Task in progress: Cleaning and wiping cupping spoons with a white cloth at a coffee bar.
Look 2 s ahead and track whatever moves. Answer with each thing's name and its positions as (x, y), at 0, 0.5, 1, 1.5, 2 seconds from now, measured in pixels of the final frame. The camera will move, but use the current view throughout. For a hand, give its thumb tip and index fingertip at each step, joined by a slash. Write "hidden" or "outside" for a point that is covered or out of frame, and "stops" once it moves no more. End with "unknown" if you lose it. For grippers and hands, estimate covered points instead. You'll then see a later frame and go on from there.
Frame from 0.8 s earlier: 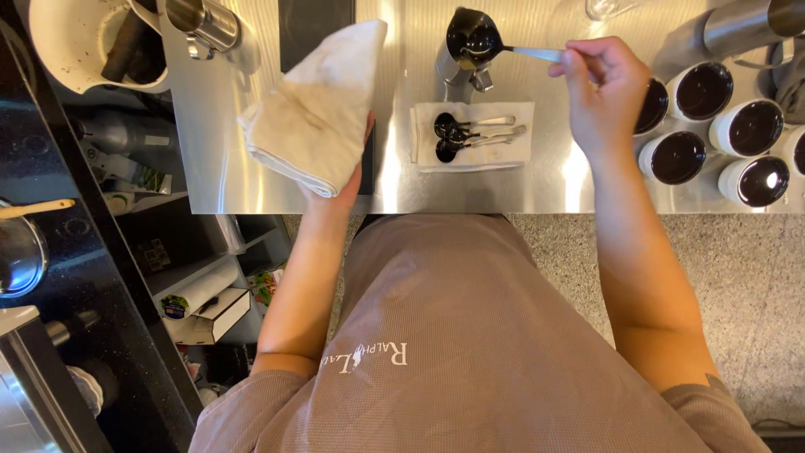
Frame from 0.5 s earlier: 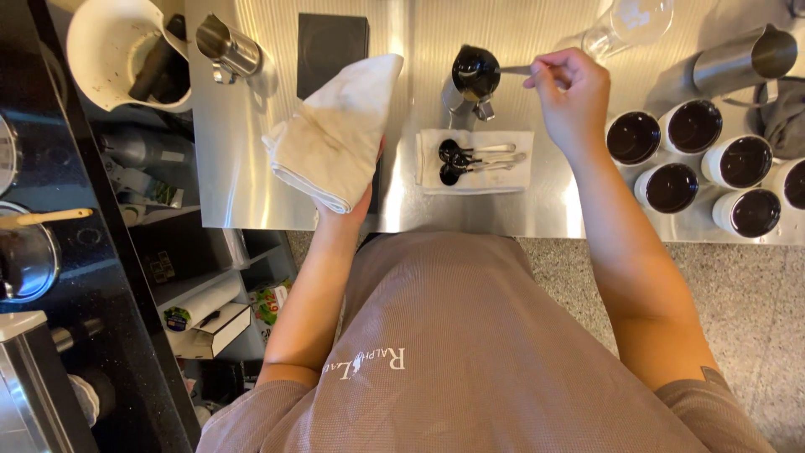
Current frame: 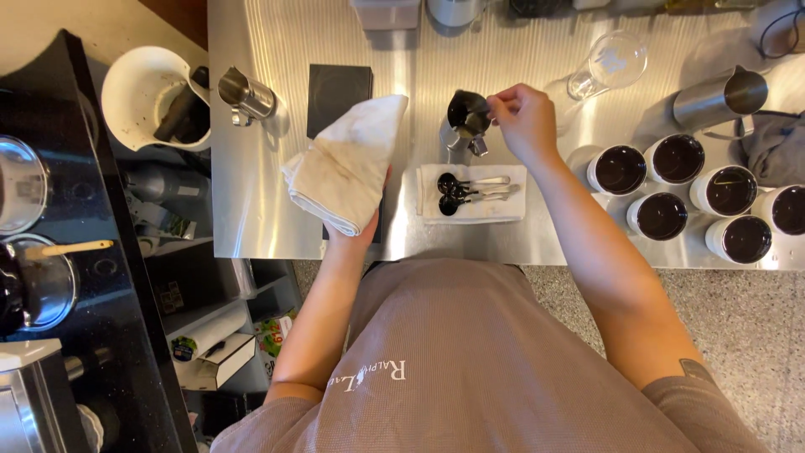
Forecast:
folded white cloth: (346, 166) (346, 168) (356, 164) (362, 165) (363, 167)
cupping spoon with black bowl: (483, 118) (476, 116) (489, 119) (502, 123) (503, 133)
left hand: (315, 174)/(335, 145) (313, 172)/(337, 143) (324, 168)/(346, 140) (331, 168)/(351, 140) (327, 175)/(355, 143)
right hand: (492, 99)/(495, 102) (483, 109)/(491, 108) (513, 124)/(515, 124) (538, 137)/(545, 142) (550, 147)/(551, 146)

